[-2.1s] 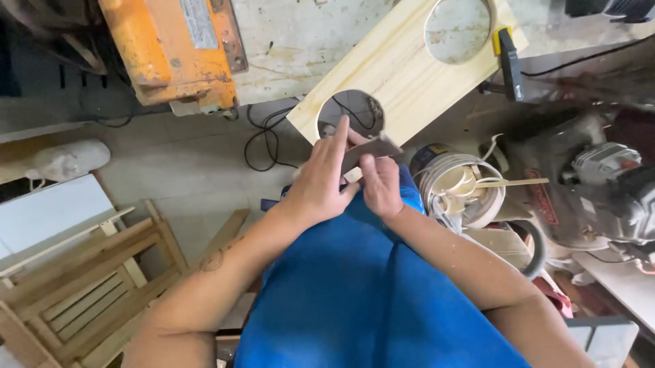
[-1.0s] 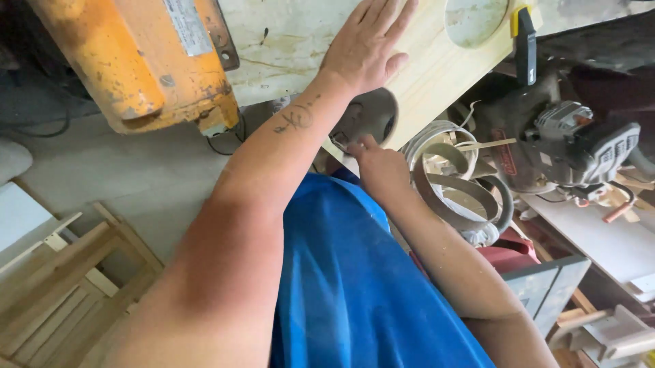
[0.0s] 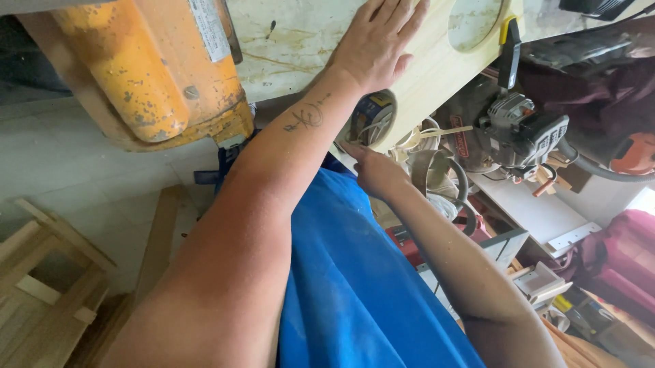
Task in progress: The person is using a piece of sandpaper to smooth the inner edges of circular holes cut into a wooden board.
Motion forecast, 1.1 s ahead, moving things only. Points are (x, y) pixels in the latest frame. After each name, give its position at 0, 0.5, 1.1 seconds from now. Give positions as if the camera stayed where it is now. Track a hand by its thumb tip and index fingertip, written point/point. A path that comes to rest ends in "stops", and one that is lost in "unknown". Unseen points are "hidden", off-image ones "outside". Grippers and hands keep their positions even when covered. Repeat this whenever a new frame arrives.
long sandpaper strip: (422, 174) (419, 180) (408, 161)
right hand: (359, 166)/(338, 141) (371, 178)/(338, 141) (371, 172)/(339, 140)

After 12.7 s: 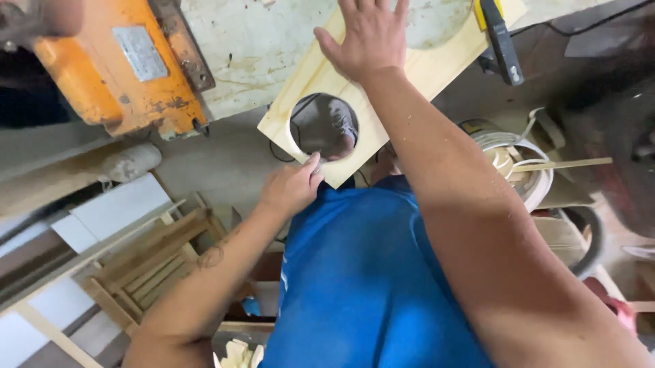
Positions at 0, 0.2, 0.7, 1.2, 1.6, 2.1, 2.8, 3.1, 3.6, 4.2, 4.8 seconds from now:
long sandpaper strip: (319, 167) (317, 169) (337, 147) (414, 179) (410, 182) (408, 188) (404, 199) (343, 120) (356, 123) (412, 141) (405, 128)
left hand: (318, 173)/(318, 154) (315, 175)/(318, 157) (336, 156)/(334, 135) (350, 110)/(346, 111) (342, 107)/(333, 108) (352, 107)/(348, 113) (351, 110)/(351, 114) (360, 120)/(364, 129) (368, 130)/(356, 122) (337, 97)/(349, 100) (326, 89)/(346, 93)
right hand: (316, 27)/outside (313, 18)/outside (327, 36)/outside (323, 47)/(304, 3) (323, 43)/outside (326, 46)/outside stops

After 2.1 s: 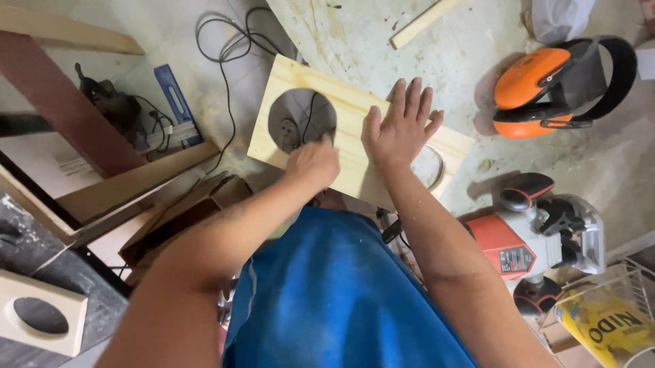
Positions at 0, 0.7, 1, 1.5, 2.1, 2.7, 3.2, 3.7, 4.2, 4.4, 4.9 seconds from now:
long sandpaper strip: (291, 220) (282, 223) (322, 144) (323, 155) (328, 205) (338, 198) (331, 189) (303, 216) (329, 195) (334, 183) (319, 214)
left hand: (336, 149)/(324, 141) (335, 150)/(325, 146) (330, 161)/(319, 163) (324, 170)/(321, 153) (340, 134)/(335, 139) (346, 125)/(342, 136) (344, 117)/(338, 127) (336, 151)/(326, 146) (347, 124)/(342, 137) (347, 109)/(339, 122) (347, 143)/(332, 139)

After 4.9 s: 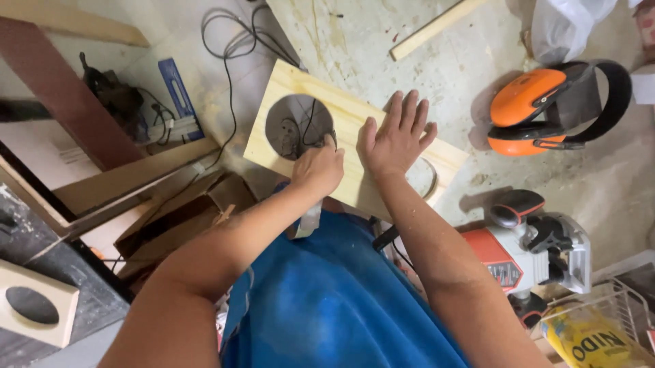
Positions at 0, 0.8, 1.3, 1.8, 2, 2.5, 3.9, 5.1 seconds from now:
long sandpaper strip: (310, 218) (294, 214) (314, 200) (336, 200) (344, 178) (336, 186) (315, 158) (185, 100)
left hand: (341, 149)/(327, 144) (330, 158)/(319, 151) (338, 137)/(332, 151) (340, 125)/(341, 139) (337, 105)/(339, 121) (342, 111)/(341, 130) (321, 180)/(314, 157) (187, 111)/(179, 89)

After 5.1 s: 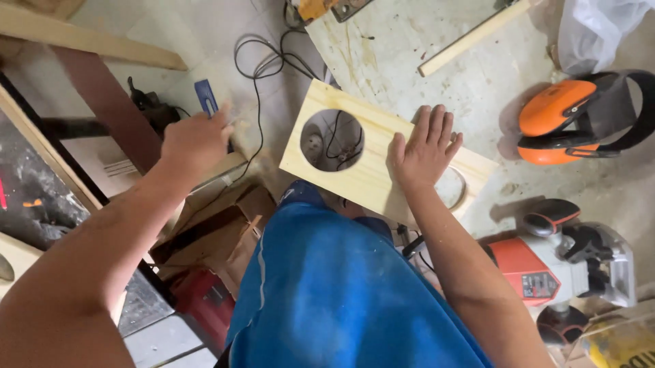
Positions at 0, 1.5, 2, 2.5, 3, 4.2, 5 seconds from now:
long sandpaper strip: (231, 118) (247, 135) (230, 123) (242, 129) (235, 119) (243, 132) (243, 142)
left hand: (233, 127)/(225, 108) (306, 125)/(293, 128) (308, 131)/(293, 133) (309, 124)/(295, 126) (312, 126)/(299, 133) (305, 138)/(291, 146) (314, 118)/(299, 126)
right hand: (395, 137)/(425, 108) (361, 129)/(397, 108) stops

